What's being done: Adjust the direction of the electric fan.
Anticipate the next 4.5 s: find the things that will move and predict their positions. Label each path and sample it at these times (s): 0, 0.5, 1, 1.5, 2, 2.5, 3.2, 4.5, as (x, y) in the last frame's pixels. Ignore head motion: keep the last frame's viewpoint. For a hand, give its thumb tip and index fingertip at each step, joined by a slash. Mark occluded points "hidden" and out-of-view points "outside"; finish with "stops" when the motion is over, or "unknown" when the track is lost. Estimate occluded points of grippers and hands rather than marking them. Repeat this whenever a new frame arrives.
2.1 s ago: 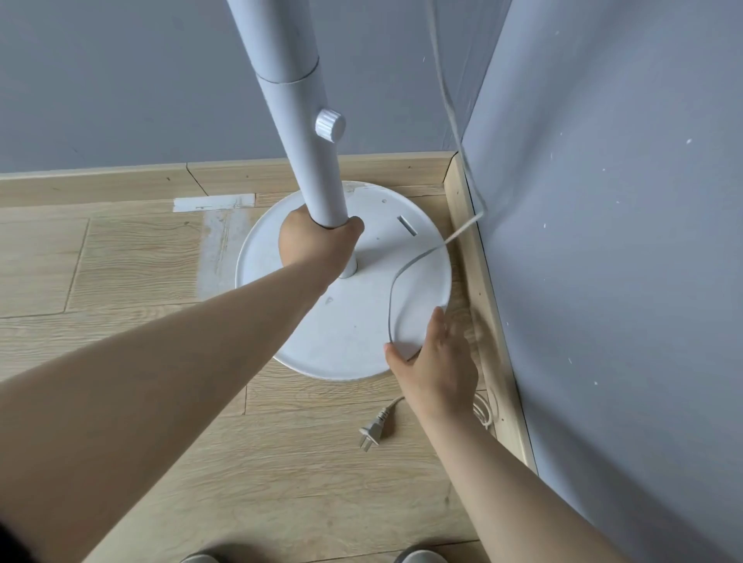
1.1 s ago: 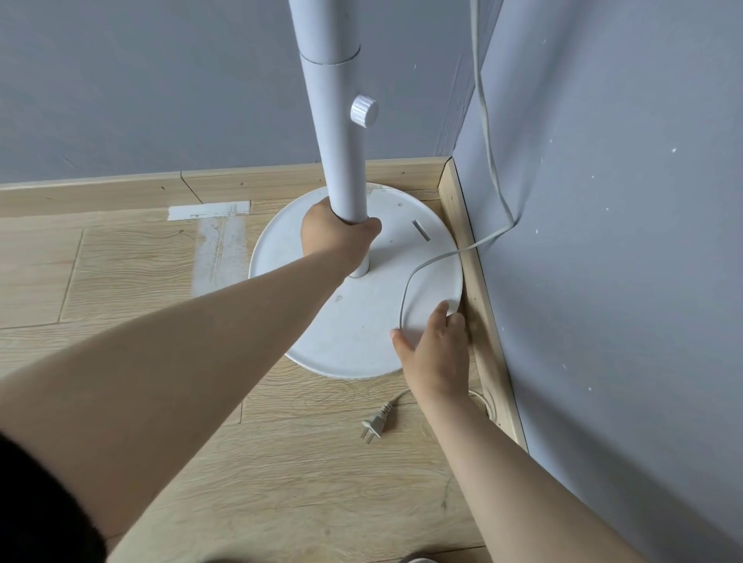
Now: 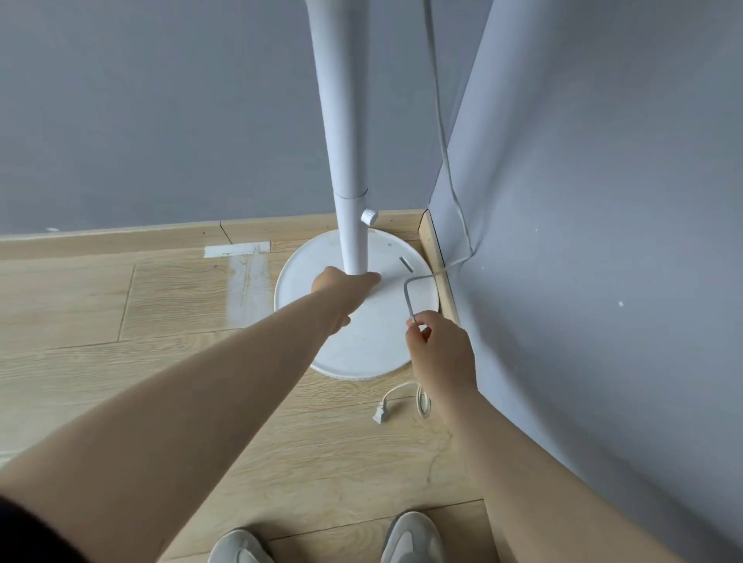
white pedestal fan: (346, 151) outside outside outside outside outside outside hidden
left hand: (377, 273)/(357, 289) (419, 297)/(413, 305) (489, 254)/(466, 241) (634, 105)/(705, 198) unknown
right hand: (416, 322)/(408, 325) (493, 288)/(504, 342) outside/(734, 173) unknown

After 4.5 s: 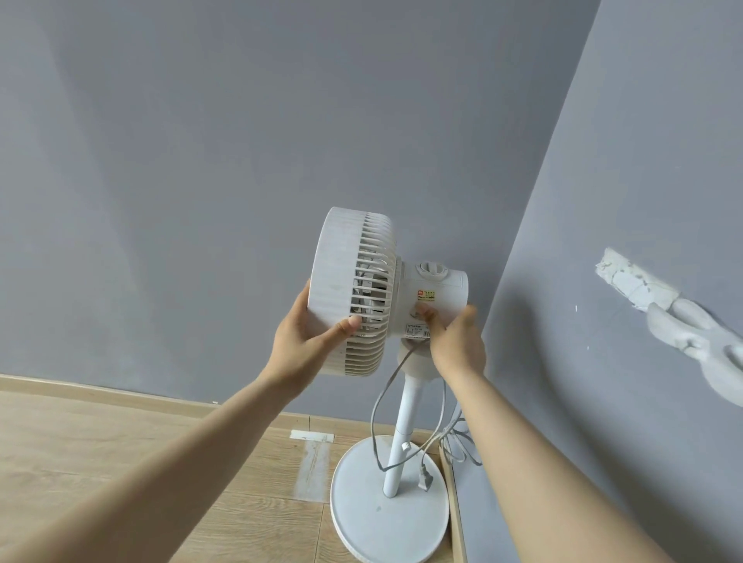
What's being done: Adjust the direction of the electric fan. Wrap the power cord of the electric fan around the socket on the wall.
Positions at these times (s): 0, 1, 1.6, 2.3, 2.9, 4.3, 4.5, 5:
white pedestal fan: (402, 319) (425, 319) (410, 317) (397, 310) stops
white power cord with plug: (377, 406) (382, 410) (370, 412) (445, 401) (473, 408) (416, 476) (448, 466) (572, 533)
left hand: (362, 320)/(343, 284) (406, 308)/(383, 244) (380, 308)/(357, 244) (348, 396)/(311, 337) (391, 456)/(389, 480) (376, 510)/(406, 490) (382, 502)/(403, 488) (432, 448)/(448, 440)
right hand: (425, 301)/(451, 314) (450, 308)/(471, 323) (432, 306)/(455, 318) (458, 387)/(471, 368) (502, 401)/(500, 380) (439, 416)/(417, 433) (443, 418)/(442, 427) (536, 436)/(527, 448)

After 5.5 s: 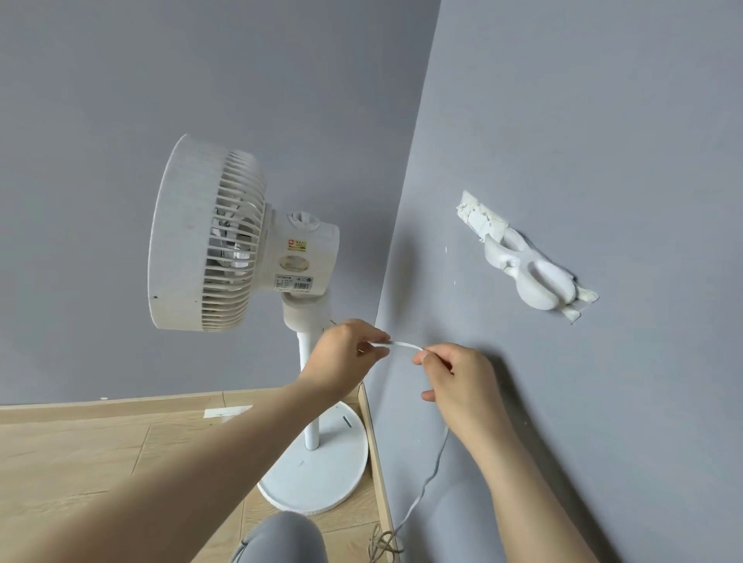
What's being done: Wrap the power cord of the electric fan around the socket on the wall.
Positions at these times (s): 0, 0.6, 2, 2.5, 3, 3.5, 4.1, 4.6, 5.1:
white power cord with plug: (409, 345) (423, 344) (524, 369) (517, 328) (544, 391) (558, 323) (520, 418) (508, 410) (449, 359)
left hand: (383, 347)/(387, 338) (381, 305)/(383, 306) (436, 262)/(445, 262) (466, 240)/(473, 238) (470, 273)/(479, 271) (474, 347)/(480, 349) (495, 418)/(499, 414) (490, 437)/(486, 438) (418, 387)/(410, 404)
right hand: (429, 354)/(414, 365) (435, 381)/(435, 379) (513, 243)/(508, 250) (524, 207)/(518, 214) (562, 282)/(548, 266) (561, 334)/(550, 303) (552, 354)/(550, 310) (537, 356)/(542, 315) (486, 336)/(470, 311)

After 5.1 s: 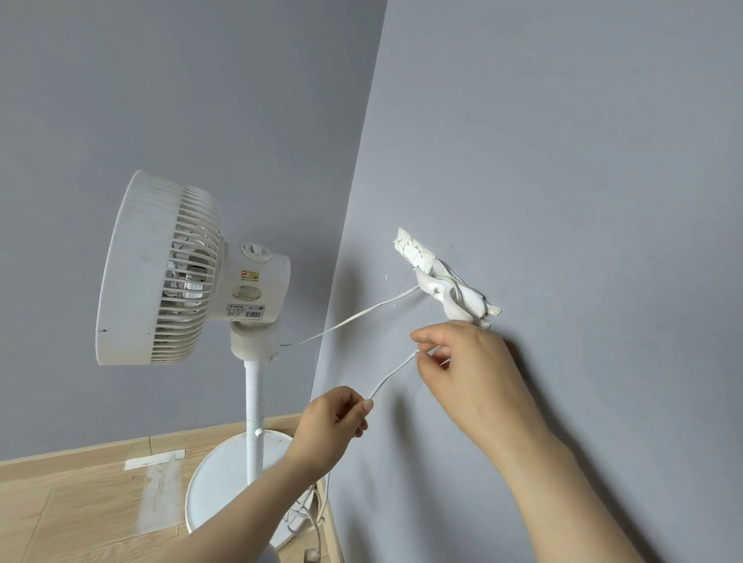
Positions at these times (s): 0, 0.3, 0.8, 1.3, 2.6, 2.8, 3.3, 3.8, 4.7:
white power cord with plug: (395, 371) (364, 365) (342, 349) (342, 318) (380, 288) (381, 293) (397, 317) (422, 371) (390, 358)
left hand: (368, 401)/(361, 418) (333, 393)/(337, 402) (319, 385)/(322, 393) (320, 375)/(322, 382) (346, 361)/(350, 364) (342, 364)/(346, 369) (345, 375)/(349, 381) (368, 414)/(385, 408) (358, 392)/(355, 396)
right hand: (424, 347)/(410, 329) (392, 327)/(368, 313) (368, 323)/(370, 326) (381, 270)/(383, 282) (447, 227)/(446, 238) (448, 245)/(450, 252) (489, 300)/(471, 300) (477, 345)/(470, 323) (415, 354)/(410, 325)

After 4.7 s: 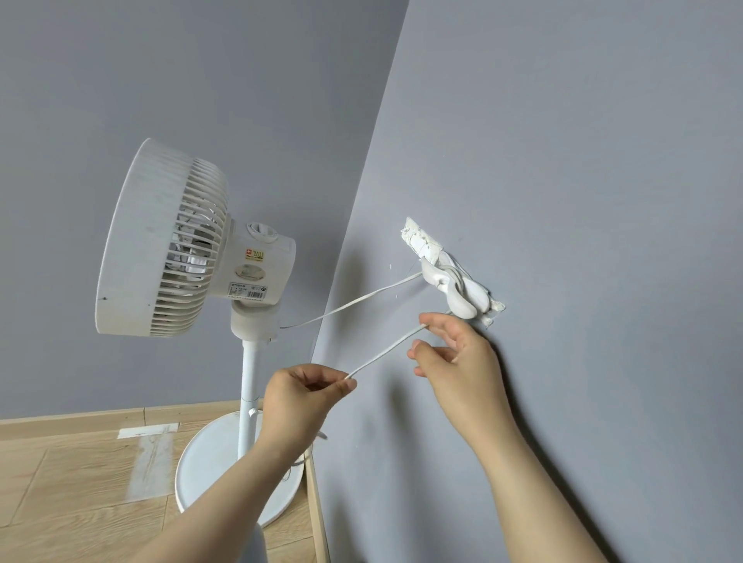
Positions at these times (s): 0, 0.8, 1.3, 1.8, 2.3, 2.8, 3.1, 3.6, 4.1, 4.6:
white power cord with plug: (389, 348) (393, 361) (375, 351) (351, 342) (362, 299) (376, 278) (388, 266) (408, 271) (414, 317) (430, 353)
left hand: (354, 379)/(350, 383) (361, 384)/(369, 388) (351, 367)/(355, 375) (345, 372)/(344, 375) (358, 323)/(345, 336) (354, 316)/(358, 321) (365, 301)/(369, 315) (366, 309)/(368, 329) (362, 336)/(364, 351) (382, 371)/(384, 384)
right hand: (415, 345)/(412, 316) (433, 332)/(419, 317) (397, 342)/(386, 332) (377, 316)/(365, 326) (390, 268)/(384, 281) (408, 242)/(402, 249) (434, 218)/(421, 228) (466, 231)/(457, 235) (490, 294)/(468, 285) (490, 321)/(476, 298)

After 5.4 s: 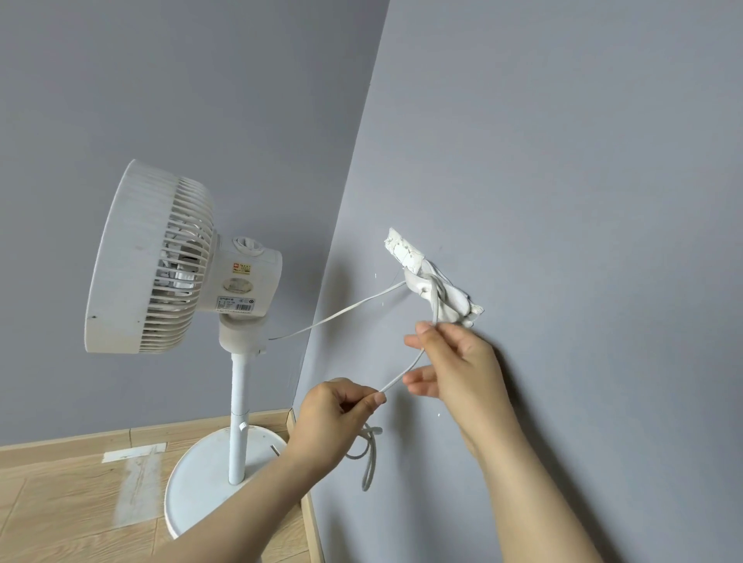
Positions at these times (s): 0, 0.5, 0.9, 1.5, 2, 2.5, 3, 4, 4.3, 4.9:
white power cord with plug: (409, 368) (408, 385) (395, 370) (369, 355) (374, 343) (368, 342) (366, 340) (360, 343) (354, 341) (339, 349)
left hand: (381, 392)/(380, 411) (381, 400)/(376, 415) (359, 385)/(361, 397) (332, 386)/(341, 390) (329, 376)/(330, 386) (317, 379)/(321, 384) (312, 369)/(314, 375) (300, 360)/(303, 362) (298, 355)/(302, 357) (308, 363)/(310, 365)
right hand: (421, 325)/(411, 331) (463, 329)/(440, 331) (454, 330)/(440, 323) (425, 315)/(408, 312) (372, 378)/(370, 362) (357, 419)/(348, 429) (379, 429)/(378, 430) (294, 416)/(295, 391) (294, 422)/(287, 410) (356, 348)/(358, 332)

